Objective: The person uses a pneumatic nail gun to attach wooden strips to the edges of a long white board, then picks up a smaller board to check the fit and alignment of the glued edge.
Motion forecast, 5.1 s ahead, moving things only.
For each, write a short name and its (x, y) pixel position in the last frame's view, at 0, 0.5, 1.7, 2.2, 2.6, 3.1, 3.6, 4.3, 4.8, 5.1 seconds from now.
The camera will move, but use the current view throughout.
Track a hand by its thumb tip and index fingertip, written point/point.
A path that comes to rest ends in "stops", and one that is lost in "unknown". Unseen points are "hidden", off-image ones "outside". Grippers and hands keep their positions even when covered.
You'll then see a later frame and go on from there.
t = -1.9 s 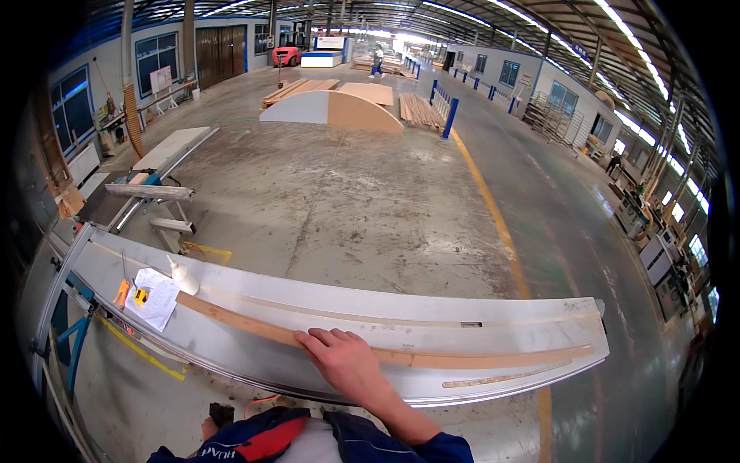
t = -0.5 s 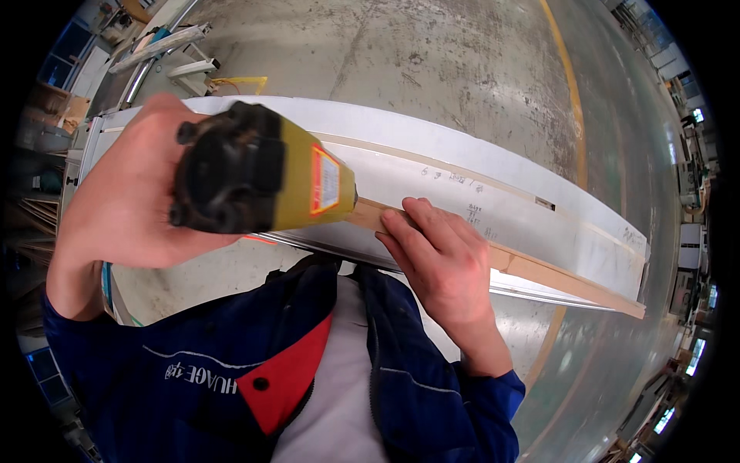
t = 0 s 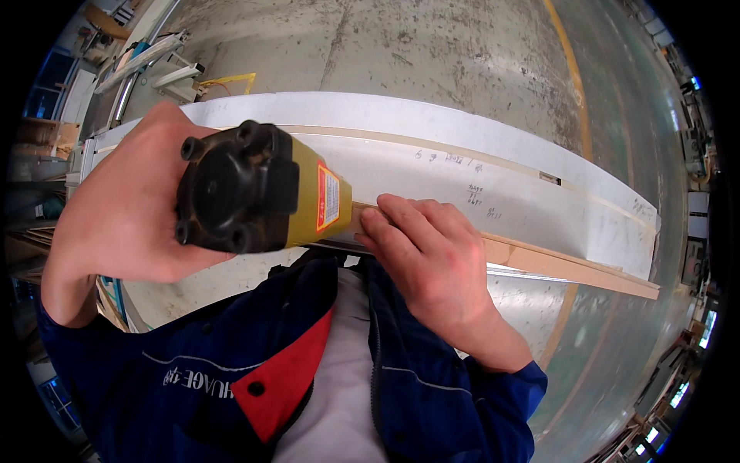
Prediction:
yellow and black pneumatic nail gun: (264, 189) (262, 197) (293, 199) (277, 150) (341, 169) (371, 181) (379, 215) (384, 204) (239, 256) (195, 270)
long tan wooden strip: (357, 216) (356, 216) (371, 230) (366, 228) (419, 236) (434, 234) (438, 235) (441, 239) (395, 218) (374, 204)
left hand: (213, 266)/(245, 161) (204, 257)/(229, 148) (270, 253)/(245, 205) (227, 227)/(218, 146) (287, 244)/(282, 163) (302, 255)/(332, 176) (315, 280)/(378, 210) (312, 271)/(356, 188) (199, 311)/(200, 229) (158, 305)/(177, 231)
right hand: (378, 241)/(378, 214) (375, 246)/(375, 213) (373, 242)/(375, 222) (410, 257)/(403, 224) (446, 261)/(459, 243) (448, 259)/(452, 237) (449, 259)/(450, 238) (441, 265)/(448, 246) (448, 250)/(458, 235) (455, 247)/(450, 215)

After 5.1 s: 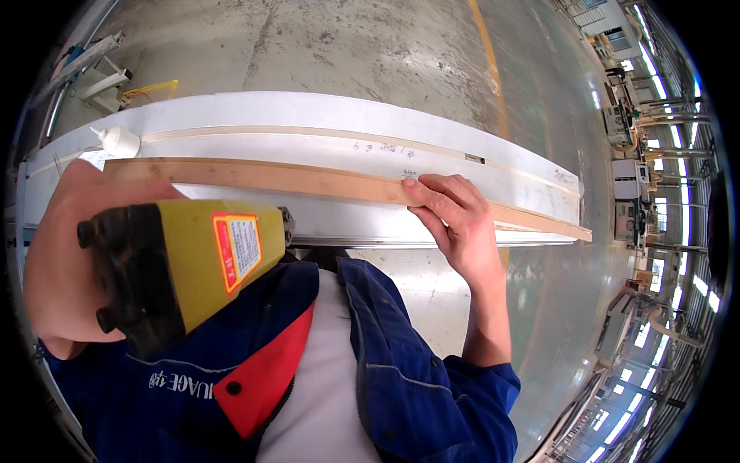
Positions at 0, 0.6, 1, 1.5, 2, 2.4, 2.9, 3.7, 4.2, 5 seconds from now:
yellow and black pneumatic nail gun: (185, 264) (364, 201) (429, 174) (435, 169) (435, 169) (438, 183) (418, 131) (481, 177) (485, 201) (491, 165)
long tan wooden strip: (341, 185) (418, 202) (445, 201) (445, 196) (447, 189) (450, 193) (445, 199) (482, 209) stops
left hand: (147, 313)/(160, 223) (322, 279)/(350, 195) (392, 237)/(426, 166) (400, 227)/(439, 163) (402, 230)/(444, 160) (403, 224)/(448, 153) (385, 202)/(417, 116) (467, 240)/(469, 192) (464, 256)/(490, 180) (463, 219)/(493, 154)
right hand: (415, 214)/(411, 186) (462, 222)/(470, 206) (459, 222)/(467, 202) (459, 214)/(461, 197) (453, 215)/(461, 196) (459, 217)/(457, 200) (479, 219)/(488, 193) (485, 222)/(497, 212) (494, 227)/(495, 213) (496, 219)/(498, 203)

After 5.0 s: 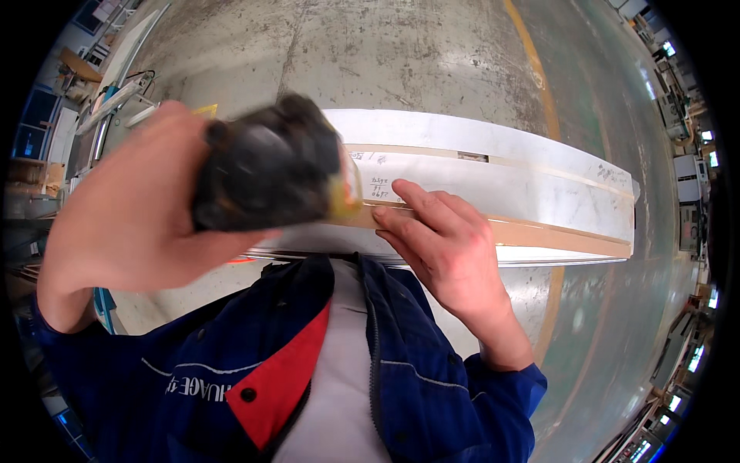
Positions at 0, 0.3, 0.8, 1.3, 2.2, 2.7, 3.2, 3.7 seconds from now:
yellow and black pneumatic nail gun: (275, 168) (260, 140) (350, 202) (361, 210) (347, 224) (339, 207) (325, 201) (364, 217)
long tan wooden strip: (365, 216) (341, 219) (416, 233) (424, 230) (415, 223) (408, 218) (402, 225) (423, 221)
left hand: (224, 239)/(235, 159) (258, 228)/(255, 136) (326, 303)/(348, 217) (313, 282)/(354, 204) (296, 300)/(346, 194) (278, 268)/(331, 172) (269, 265)/(286, 181) (300, 271)/(345, 162)
right hand: (398, 236)/(391, 214) (430, 249)/(427, 211) (429, 249)/(437, 228) (443, 252)/(444, 233) (437, 248)/(435, 228) (429, 245)/(423, 223) (423, 246)/(426, 223) (434, 247)/(435, 225)

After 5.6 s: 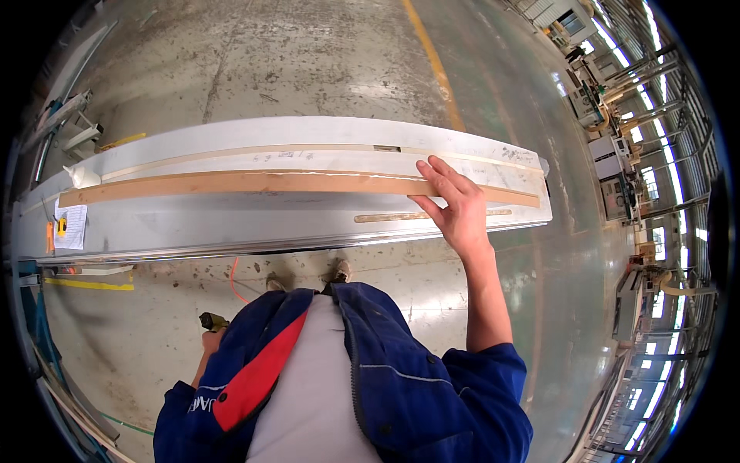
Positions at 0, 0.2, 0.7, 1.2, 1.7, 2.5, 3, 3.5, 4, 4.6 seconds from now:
yellow and black pneumatic nail gun: (213, 322) (215, 324) (261, 286) (355, 145) (376, 136) (375, 153) (373, 146) (365, 159) (359, 144) (358, 133)
long tan wooden strip: (283, 181) (310, 178) (320, 169) (396, 174) (400, 175) (406, 171) (400, 175) (401, 174) (396, 171) (390, 169)
left hand: (225, 328)/(217, 335) (228, 329)/(219, 338) (266, 310)/(236, 300) (332, 203)/(344, 131) (366, 195)/(370, 126) (360, 189)/(345, 125) (345, 188)/(363, 119) (342, 193)/(339, 121) (337, 197)/(355, 120) (346, 181)/(356, 117)
right hand: (416, 199)/(422, 165) (421, 193)/(421, 167) (417, 187)/(416, 169) (419, 184)/(420, 173) (419, 187)/(417, 174) (420, 191)/(415, 173) (420, 190)/(414, 172) (419, 194)/(414, 175) (424, 184)/(420, 164) (418, 182)/(413, 165)

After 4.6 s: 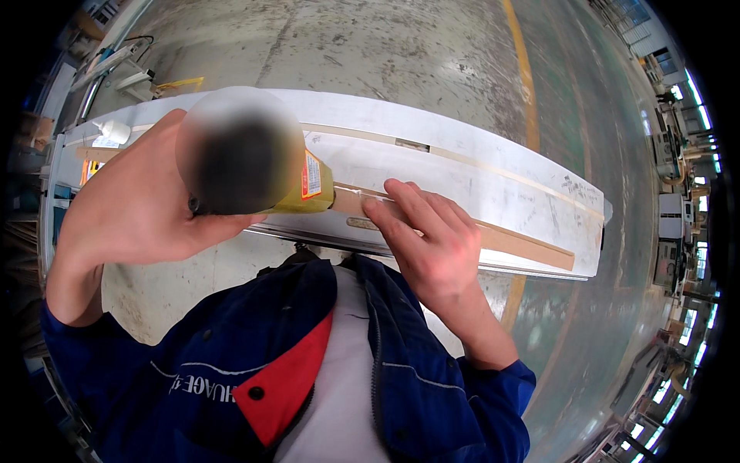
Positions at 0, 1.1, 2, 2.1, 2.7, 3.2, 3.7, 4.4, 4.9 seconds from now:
yellow and black pneumatic nail gun: (257, 164) (342, 200) (395, 192) (394, 198) (388, 205) (379, 189) (391, 192) (238, 282) (359, 279)
long tan wooden strip: (346, 199) (418, 224) (437, 230) (435, 228) (439, 233) (436, 231) (433, 229) (315, 212) (375, 205)
left hand: (237, 225)/(240, 147) (271, 256)/(320, 182) (332, 255)/(391, 189) (330, 253)/(395, 182) (303, 249)/(380, 164) (305, 245)/(359, 164) (324, 266)/(369, 177) (199, 298)/(220, 247) (310, 327)/(355, 245)
right hand: (387, 222)/(378, 202) (456, 244)/(466, 239) (459, 251)/(463, 235) stops

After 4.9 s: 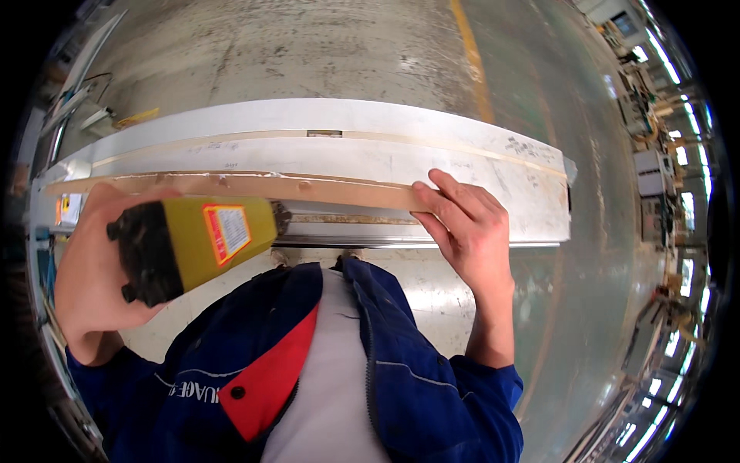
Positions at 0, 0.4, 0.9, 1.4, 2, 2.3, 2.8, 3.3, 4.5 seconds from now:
yellow and black pneumatic nail gun: (194, 243) (289, 213) (272, 216) (235, 194) (259, 210) (272, 213) (282, 177) (272, 172) (310, 177)
long tan wooden strip: (231, 184) (379, 199) (371, 206) (345, 194) (358, 200) (356, 200) (363, 189) (353, 192) (117, 159)
left hand: (168, 290)/(172, 209) (259, 272)/(280, 181) (247, 281)/(261, 192) (209, 252)/(214, 165) (202, 271)/(233, 178) (223, 278)/(254, 193) (243, 228)/(248, 158) (237, 229)/(247, 163) (271, 246)/(270, 182)
right hand: (420, 215)/(423, 191) (427, 219)/(426, 193) (441, 232)/(453, 182) (410, 221)/(394, 187) (396, 218)/(381, 191) (398, 224)/(378, 192) (400, 211)/(385, 181) (399, 214)/(381, 184) (402, 217)/(375, 186)

